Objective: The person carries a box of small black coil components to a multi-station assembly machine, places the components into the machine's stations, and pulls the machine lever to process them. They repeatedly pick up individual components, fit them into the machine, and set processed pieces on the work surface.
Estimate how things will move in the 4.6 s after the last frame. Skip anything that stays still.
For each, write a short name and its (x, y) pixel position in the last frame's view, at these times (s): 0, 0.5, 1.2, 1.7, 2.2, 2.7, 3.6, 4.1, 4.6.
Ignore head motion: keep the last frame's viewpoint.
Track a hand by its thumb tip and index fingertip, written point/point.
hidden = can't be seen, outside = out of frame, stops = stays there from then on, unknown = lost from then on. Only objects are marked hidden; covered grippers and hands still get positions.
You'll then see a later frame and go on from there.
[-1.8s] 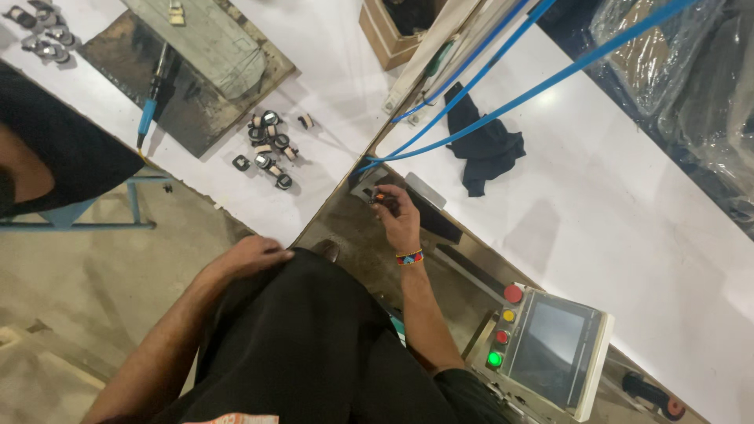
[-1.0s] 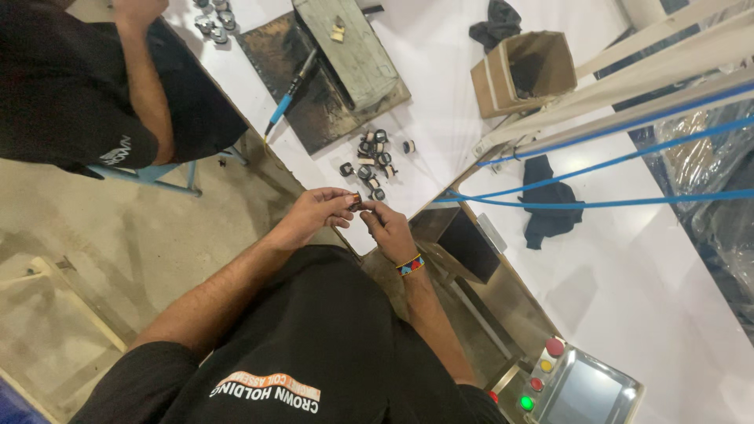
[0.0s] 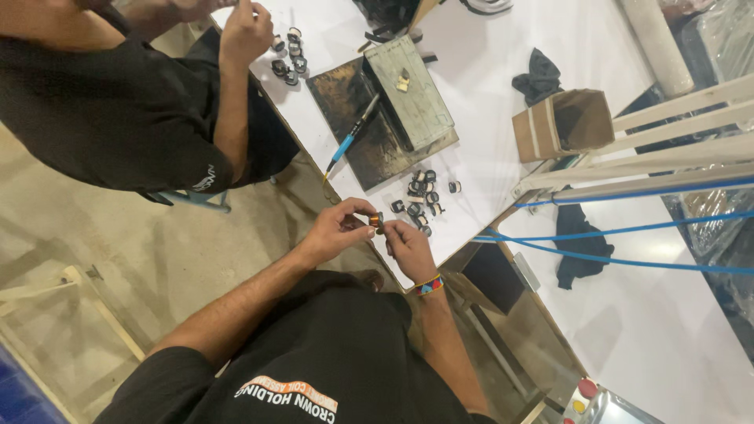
small black bobbin with copper coil: (376, 220) (363, 209) (377, 223) (357, 183) (391, 245) (387, 342) (396, 367) (404, 337) (406, 298)
strip of white tape: hidden hidden hidden hidden hidden hidden outside (394, 364) (399, 318)
left hand: (371, 232)/(373, 212) (358, 217)/(359, 203) (376, 229)/(374, 217) (353, 180)/(356, 180) (398, 251)/(396, 241) (390, 360)/(397, 341) (395, 385)/(412, 366) (393, 345)/(418, 333) (395, 304)/(411, 293)
right hand: (385, 226)/(380, 231) (365, 234)/(353, 238) (359, 249)/(351, 257) (372, 281)/(370, 274) (389, 353)/(392, 348) outside outside (407, 347)/(418, 333) (409, 304)/(418, 292)

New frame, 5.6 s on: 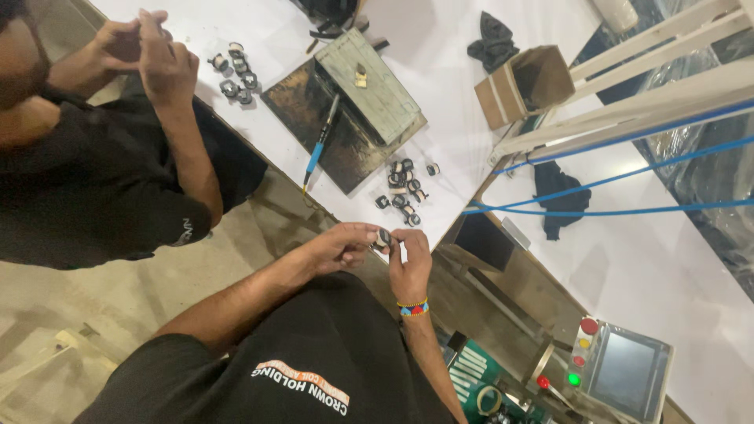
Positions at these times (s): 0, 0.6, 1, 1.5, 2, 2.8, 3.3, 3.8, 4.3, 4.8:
small black bobbin with copper coil: (382, 239) (367, 245) (363, 250) (363, 253) (372, 255) (385, 211) (385, 211) (385, 211) (385, 211) hidden
left hand: (373, 235)/(388, 240) (364, 258)/(382, 217) (364, 265)/(372, 223) (370, 263)/(368, 247) (336, 237)/(338, 233) (339, 279)/(333, 271) (313, 296)/(286, 296) (330, 304)/(331, 304) (373, 351)/(359, 343) (405, 362)/(397, 347)
right hand: (394, 239)/(394, 236) (381, 244)/(380, 236) (374, 249)/(371, 242) (372, 267)/(371, 251) (371, 261)/(376, 249) (373, 320)/(369, 309) (352, 396)/(352, 395) (356, 402)/(353, 398) outside outside

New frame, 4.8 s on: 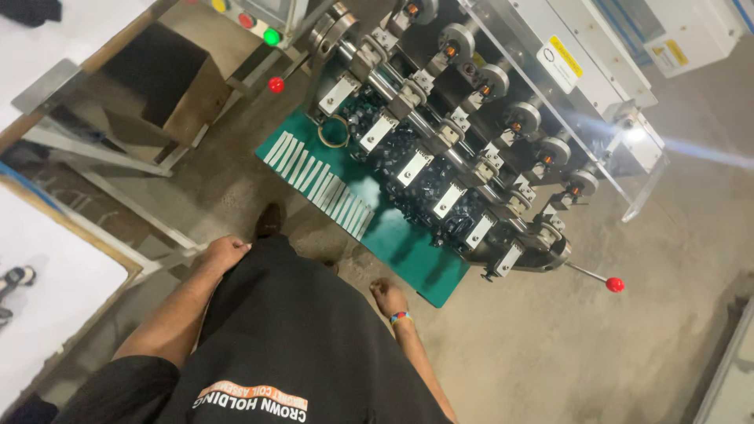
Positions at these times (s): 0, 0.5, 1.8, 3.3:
roll of masking tape: (333, 131) (333, 131) (365, 236) (384, 284)
left hand: (263, 237)/(251, 240) (238, 194)/(230, 194) (344, 234)/(348, 222) (418, 249)/(416, 249)
right hand: (365, 278)/(369, 276) (324, 148)/(332, 127) (353, 241)/(359, 236) (399, 270)/(380, 276)

